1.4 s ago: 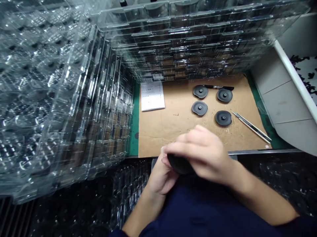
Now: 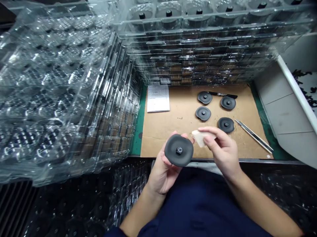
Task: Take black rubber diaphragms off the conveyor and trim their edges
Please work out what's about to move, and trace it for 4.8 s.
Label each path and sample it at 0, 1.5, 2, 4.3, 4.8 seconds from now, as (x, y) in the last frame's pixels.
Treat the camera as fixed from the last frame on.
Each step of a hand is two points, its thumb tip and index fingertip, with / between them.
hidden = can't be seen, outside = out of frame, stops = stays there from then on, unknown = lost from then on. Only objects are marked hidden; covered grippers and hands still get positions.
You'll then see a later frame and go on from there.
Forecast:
black rubber diaphragm: (179, 151) (184, 164) (188, 167) hidden (58, 138)
cream wedge-shaped pad: (200, 138) (185, 140) stops
left hand: (166, 154)/(175, 135) (195, 183)/(173, 135) (203, 188)/(185, 138) unknown
right hand: (205, 137)/(197, 129) (193, 173)/(183, 155) (202, 177)/(190, 160) (278, 104)/(262, 97) unknown

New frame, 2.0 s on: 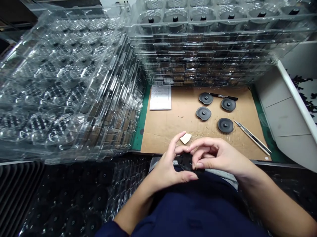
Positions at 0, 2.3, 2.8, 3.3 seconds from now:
black rubber diaphragm: (185, 161) hidden (66, 128) (66, 128)
black rubber diaphragm: hidden hidden outside (218, 160)
right hand: (197, 168)/(188, 153) (272, 104)/(257, 97) unknown

